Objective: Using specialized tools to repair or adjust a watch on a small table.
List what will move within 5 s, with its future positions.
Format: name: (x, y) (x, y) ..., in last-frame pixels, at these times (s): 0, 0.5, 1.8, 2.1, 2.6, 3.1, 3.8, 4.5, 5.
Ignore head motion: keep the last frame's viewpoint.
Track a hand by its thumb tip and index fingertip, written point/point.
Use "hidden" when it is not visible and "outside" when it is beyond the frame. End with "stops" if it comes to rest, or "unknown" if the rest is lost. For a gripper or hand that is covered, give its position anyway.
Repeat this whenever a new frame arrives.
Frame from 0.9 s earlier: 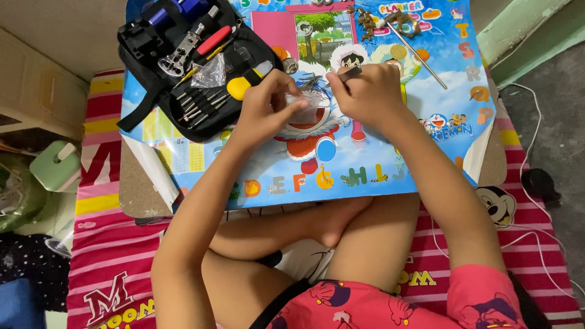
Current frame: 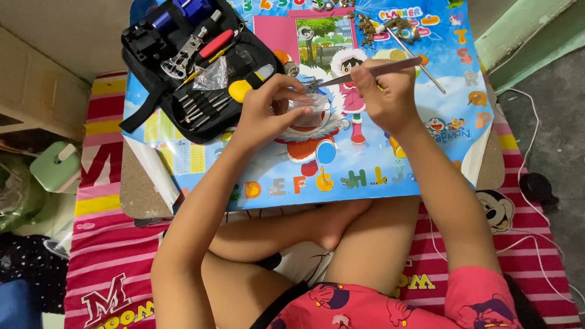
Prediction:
metal tweezers: (367, 73) (368, 77) (356, 72) (354, 73) (352, 75) (348, 81) (346, 83) (349, 77) (366, 67)
right hand: (354, 70)/(369, 99) (349, 72)/(364, 99) (343, 70)/(366, 97) (340, 72)/(365, 98) (337, 76)/(362, 100) (333, 82)/(347, 93) (331, 81)/(351, 100) (338, 76)/(356, 101) (357, 62)/(360, 95)

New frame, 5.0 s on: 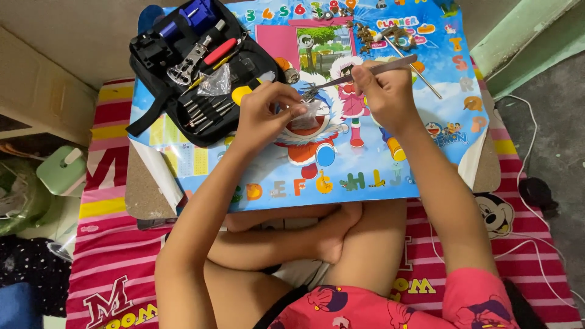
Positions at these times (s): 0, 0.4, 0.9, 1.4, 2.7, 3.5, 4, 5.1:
metal tweezers: (364, 73) (359, 82) (358, 82) (355, 86) (349, 86) (366, 76) (363, 76) (343, 93)
right hand: (355, 68)/(358, 99) (344, 78)/(350, 108) (344, 78)/(349, 104) (341, 82)/(347, 103) (335, 87)/(359, 109) (354, 73)/(356, 100) (348, 74)/(355, 100) (325, 96)/(340, 106)

